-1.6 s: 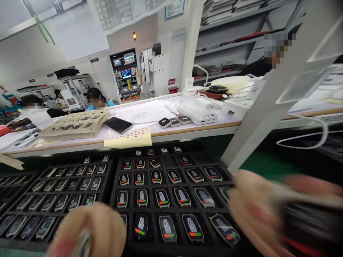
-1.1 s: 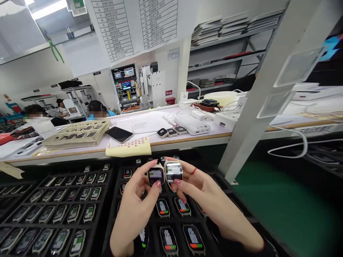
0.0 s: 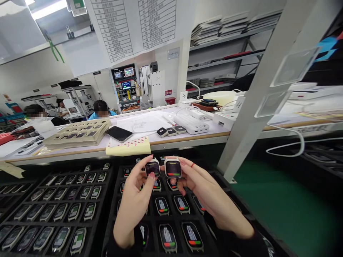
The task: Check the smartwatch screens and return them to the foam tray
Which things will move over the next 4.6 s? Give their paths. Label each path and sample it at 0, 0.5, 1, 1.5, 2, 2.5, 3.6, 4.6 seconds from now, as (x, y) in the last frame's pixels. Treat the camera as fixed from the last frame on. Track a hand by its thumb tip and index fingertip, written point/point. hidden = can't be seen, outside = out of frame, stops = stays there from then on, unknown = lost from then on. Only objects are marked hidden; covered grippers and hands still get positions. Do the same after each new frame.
silver smartwatch: (152, 168) (152, 168) (151, 168) (151, 168) (150, 168) (151, 168) (134, 162) (157, 168)
left hand: (154, 172)/(151, 157) (154, 172)/(151, 157) (154, 173)/(150, 156) (154, 173)/(150, 156) (154, 173)/(150, 156) (154, 172)/(149, 156) (140, 173)/(132, 149) (166, 184)/(154, 153)
right hand: (178, 160)/(166, 159) (178, 161)/(166, 160) (169, 170)/(162, 157) (170, 167)/(164, 158) (169, 172)/(162, 158) (169, 170)/(162, 158) (166, 169)/(163, 163) (168, 176)/(165, 180)

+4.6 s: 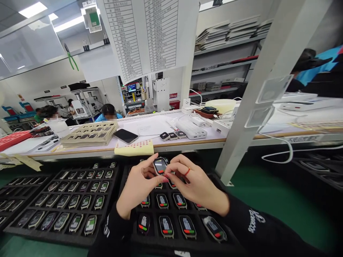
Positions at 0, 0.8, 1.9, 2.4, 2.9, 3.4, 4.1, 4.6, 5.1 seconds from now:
silver smartwatch: (160, 166) (147, 129) (146, 130) (146, 129) (157, 145) (169, 177) (176, 187) (175, 187) (174, 190)
clear screen protector film: (160, 165) hidden hidden hidden hidden (198, 188) (177, 188) (176, 187) (174, 190)
left hand: (167, 178)/(158, 153) (149, 134)/(147, 124) (149, 134)/(147, 125) (150, 133)/(147, 125) (162, 154)/(158, 135) (175, 190)/(170, 162) (181, 201)/(180, 172) (181, 199)/(180, 170) (186, 213)/(176, 172)

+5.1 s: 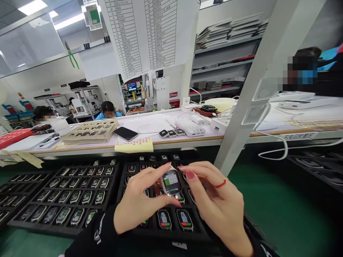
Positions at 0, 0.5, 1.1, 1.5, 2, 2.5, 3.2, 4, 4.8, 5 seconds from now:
silver smartwatch: (171, 182) (171, 184) (165, 180) (167, 181) (168, 182) (171, 183) (170, 184) (170, 185) (171, 188) (170, 189)
clear screen protector film: (171, 182) (171, 182) (170, 181) (170, 181) (183, 176) (171, 183) (169, 184) (170, 185) (170, 187) hidden
left hand: (182, 203)/(173, 165) (175, 197)/(175, 167) (176, 200)/(167, 163) (178, 203)/(170, 166) (176, 200)/(169, 167) (178, 202)/(172, 170) (179, 202)/(171, 171) (179, 202)/(171, 171) (179, 207)/(172, 171) (177, 207)/(171, 171)
right hand: (186, 172)/(180, 172) (170, 189)/(162, 171) (180, 187)/(177, 174) (178, 186)/(175, 187) (188, 182)/(185, 175) (178, 183)/(180, 188) (174, 182)/(177, 188) (174, 183)/(177, 189) (175, 182)/(165, 174) (174, 185)/(164, 175)

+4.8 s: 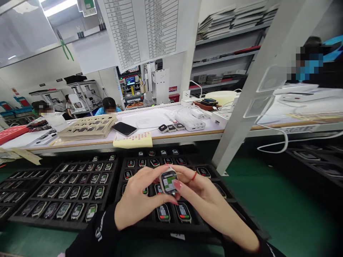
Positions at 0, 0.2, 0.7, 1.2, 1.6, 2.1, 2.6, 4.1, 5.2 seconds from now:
left hand: (178, 201)/(171, 166) (176, 201)/(170, 166) (175, 199)/(172, 167) (175, 202)/(172, 168) (175, 196)/(178, 171) (174, 197)/(171, 166) (175, 194)/(174, 166) (150, 151)/(147, 146) (155, 154)/(156, 149)
right hand: (174, 177)/(164, 169) (173, 179)/(163, 170) (168, 183)/(161, 172) (175, 186)/(163, 169) (166, 183)/(166, 180) (175, 193)/(164, 169) (176, 180)/(165, 168) (169, 140)/(169, 139) (173, 141)/(173, 145)

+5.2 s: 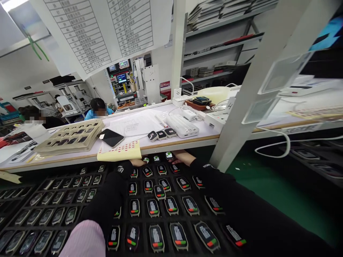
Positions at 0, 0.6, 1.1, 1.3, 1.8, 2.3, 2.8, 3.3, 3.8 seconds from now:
silver smartwatch: (169, 154) (177, 191) hidden hidden hidden (183, 207) (178, 193) (177, 188) (174, 216)
silver smartwatch: (146, 160) (145, 158) (155, 194) (157, 211) (168, 242) (171, 253) (158, 241) (149, 234) (152, 228)
left hand: (147, 163)/(148, 156) (149, 164)/(147, 156) (159, 200)/(160, 183) (161, 216)/(159, 191) (166, 249)/(171, 216) outside/(166, 225) outside/(159, 218) (159, 249)/(151, 211) (156, 232)/(153, 209)
right hand: (165, 148)/(165, 152) (177, 180)/(173, 183) (162, 199)/(158, 193) (166, 220)/(162, 208) (176, 241)/(173, 226) (177, 227)/(176, 216) (179, 205)/(171, 186) (175, 199)/(174, 184) (172, 217)/(168, 200)

